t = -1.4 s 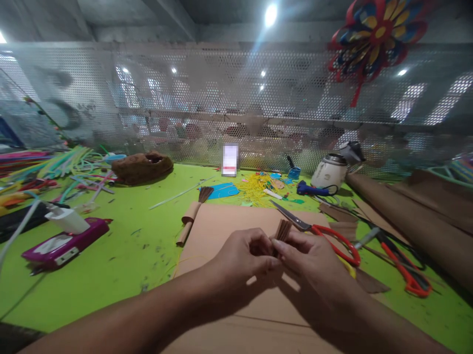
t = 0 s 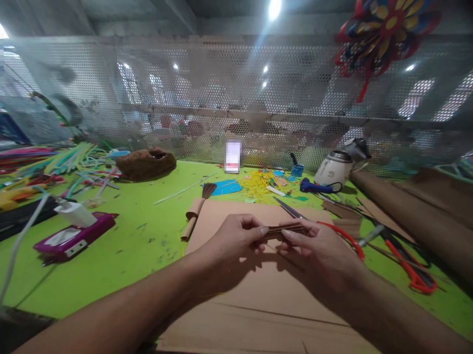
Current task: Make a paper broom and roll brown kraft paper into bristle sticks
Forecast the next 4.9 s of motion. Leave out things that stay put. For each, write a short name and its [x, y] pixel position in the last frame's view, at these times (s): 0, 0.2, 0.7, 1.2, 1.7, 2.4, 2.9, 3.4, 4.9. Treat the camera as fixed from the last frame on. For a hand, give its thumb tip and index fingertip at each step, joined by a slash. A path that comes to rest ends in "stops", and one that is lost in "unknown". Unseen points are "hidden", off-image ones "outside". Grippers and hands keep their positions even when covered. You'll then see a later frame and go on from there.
pleated brown kraft paper piece: [281, 232] [280, 234] [280, 235] [274, 235] [272, 240] [272, 234] [274, 231] stops
left hand: [272, 234]/[266, 239] [275, 234]/[270, 238] [277, 238]/[272, 241] [267, 235]/[261, 233] [276, 235]/[264, 246] [268, 221]/[262, 235] [265, 222]/[261, 237] [264, 218]/[260, 233] [249, 198]/[243, 218]
right hand: [285, 233]/[281, 228] [283, 235]/[282, 226] [281, 239]/[278, 223] [279, 245]/[277, 218] [278, 249]/[275, 217] [280, 243]/[274, 220] [281, 240]/[273, 227] [281, 247]/[276, 228] [283, 241]/[276, 218]

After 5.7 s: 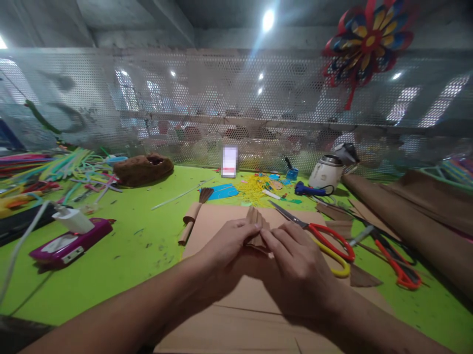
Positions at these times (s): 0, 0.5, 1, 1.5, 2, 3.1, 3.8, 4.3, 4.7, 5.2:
pleated brown kraft paper piece: [256, 228] [267, 221] [256, 220] [242, 205] [234, 196] [258, 185] [253, 186] [254, 189] [261, 199] [260, 200]
scissors with red and yellow handles: [308, 228] [308, 228] [308, 228] [302, 229] [285, 233] [286, 243] stops
left hand: [268, 225]/[267, 236] [267, 224]/[273, 221] [258, 218]/[265, 217] [242, 203]/[247, 200] [234, 193]/[239, 188] [260, 180]/[262, 170] [255, 180]/[258, 173] [258, 186]/[260, 176] [263, 194]/[268, 182] [262, 193]/[266, 179]
right hand: [271, 258]/[258, 234] [273, 258]/[259, 241] [282, 246]/[274, 238] [311, 239]/[299, 225] [286, 248]/[276, 231] [272, 240]/[272, 234] [274, 238]/[271, 240] [272, 238]/[270, 238] [275, 239]/[271, 241] [278, 239]/[271, 242]

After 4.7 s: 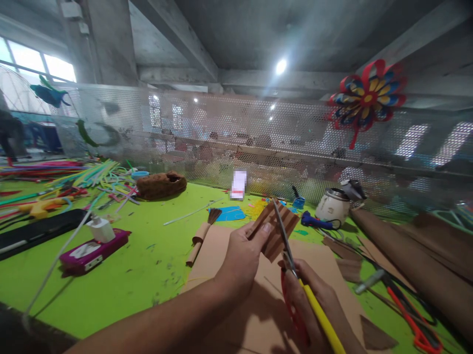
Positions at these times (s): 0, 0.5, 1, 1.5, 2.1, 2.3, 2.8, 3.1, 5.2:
pleated brown kraft paper piece: [273, 229] [272, 230] [274, 232] [278, 240] [278, 241] [278, 241] [277, 244] [274, 242] [268, 235]
scissors with red and yellow handles: [296, 274] [296, 274] [297, 278] [300, 277] [300, 278] [300, 279] [300, 277] [307, 258] [304, 259]
small brown paper offcut: hidden hidden hidden hidden hidden hidden hidden [296, 290] outside
left hand: [276, 225]/[280, 214] [274, 225]/[278, 211] [275, 227]/[282, 218] [277, 234]/[287, 243] [280, 235]/[289, 242] [279, 236]/[287, 245] [280, 236]/[290, 245] [279, 235]/[286, 241] [272, 243]/[269, 245]
right hand: [285, 271]/[279, 272] [288, 270]/[280, 273] [285, 271]/[279, 274] [288, 270]/[281, 277] [288, 272]/[280, 272] [287, 273]/[281, 273] [287, 272]/[281, 275] [293, 252]/[293, 255] outside

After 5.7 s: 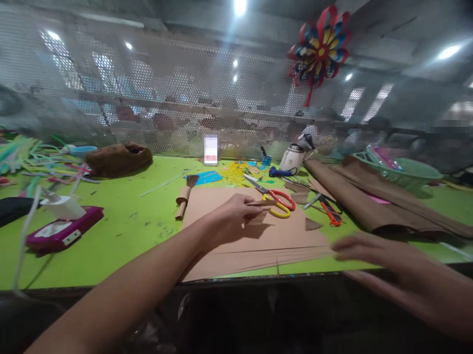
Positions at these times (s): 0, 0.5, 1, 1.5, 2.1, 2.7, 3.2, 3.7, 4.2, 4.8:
pleated brown kraft paper piece: [259, 204] [252, 208] [256, 213] [258, 204] [258, 200] [260, 198] [257, 202] [259, 206] [258, 202] [262, 205]
left hand: [269, 213]/[263, 213] [254, 197]/[258, 202] [253, 205]/[253, 212] [252, 200]/[252, 206] [251, 196]/[251, 201] [248, 195]/[250, 200] [250, 195]/[247, 199] [258, 201]/[260, 208] [257, 196]/[266, 193] [259, 202]/[265, 206]
right hand: [346, 276]/[334, 261] [253, 198]/[247, 193] [263, 202]/[259, 206] [268, 192]/[262, 189] [270, 184]/[269, 183] [269, 183]/[266, 181] [268, 190]/[272, 196] [266, 191]/[273, 199] [262, 193]/[258, 183] [262, 193]/[258, 188]

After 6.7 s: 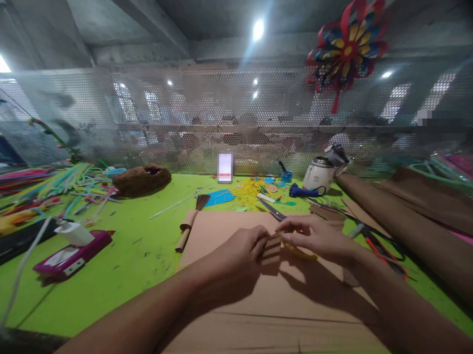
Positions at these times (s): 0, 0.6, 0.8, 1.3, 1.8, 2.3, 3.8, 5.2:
pleated brown kraft paper piece: [271, 250] [267, 245] [265, 242] [267, 244] [269, 246] [268, 242] [268, 234] [268, 236]
right hand: [282, 239]/[277, 240] [281, 226]/[279, 235] [284, 232]/[270, 226] [280, 237]/[267, 238] [282, 237]/[276, 235] [275, 234]/[276, 239] [269, 234]/[270, 230] [271, 233]/[275, 236]

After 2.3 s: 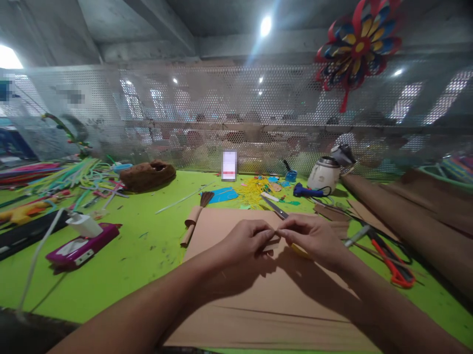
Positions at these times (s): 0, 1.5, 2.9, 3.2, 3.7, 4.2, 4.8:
pleated brown kraft paper piece: [273, 239] [272, 231] [272, 233] [273, 231] [282, 223] [279, 225] [283, 217]
left hand: [278, 239]/[273, 249] [280, 251]/[282, 255] [274, 245]/[276, 250] [275, 242]/[275, 244] [272, 237]/[275, 241] [277, 234]/[271, 242] [279, 230]/[275, 242]
right hand: [280, 232]/[280, 236] [273, 232]/[274, 228] [275, 230]/[279, 234] [271, 233]/[275, 236] [271, 227]/[275, 234] [290, 212]/[293, 218] [275, 224]/[280, 235]

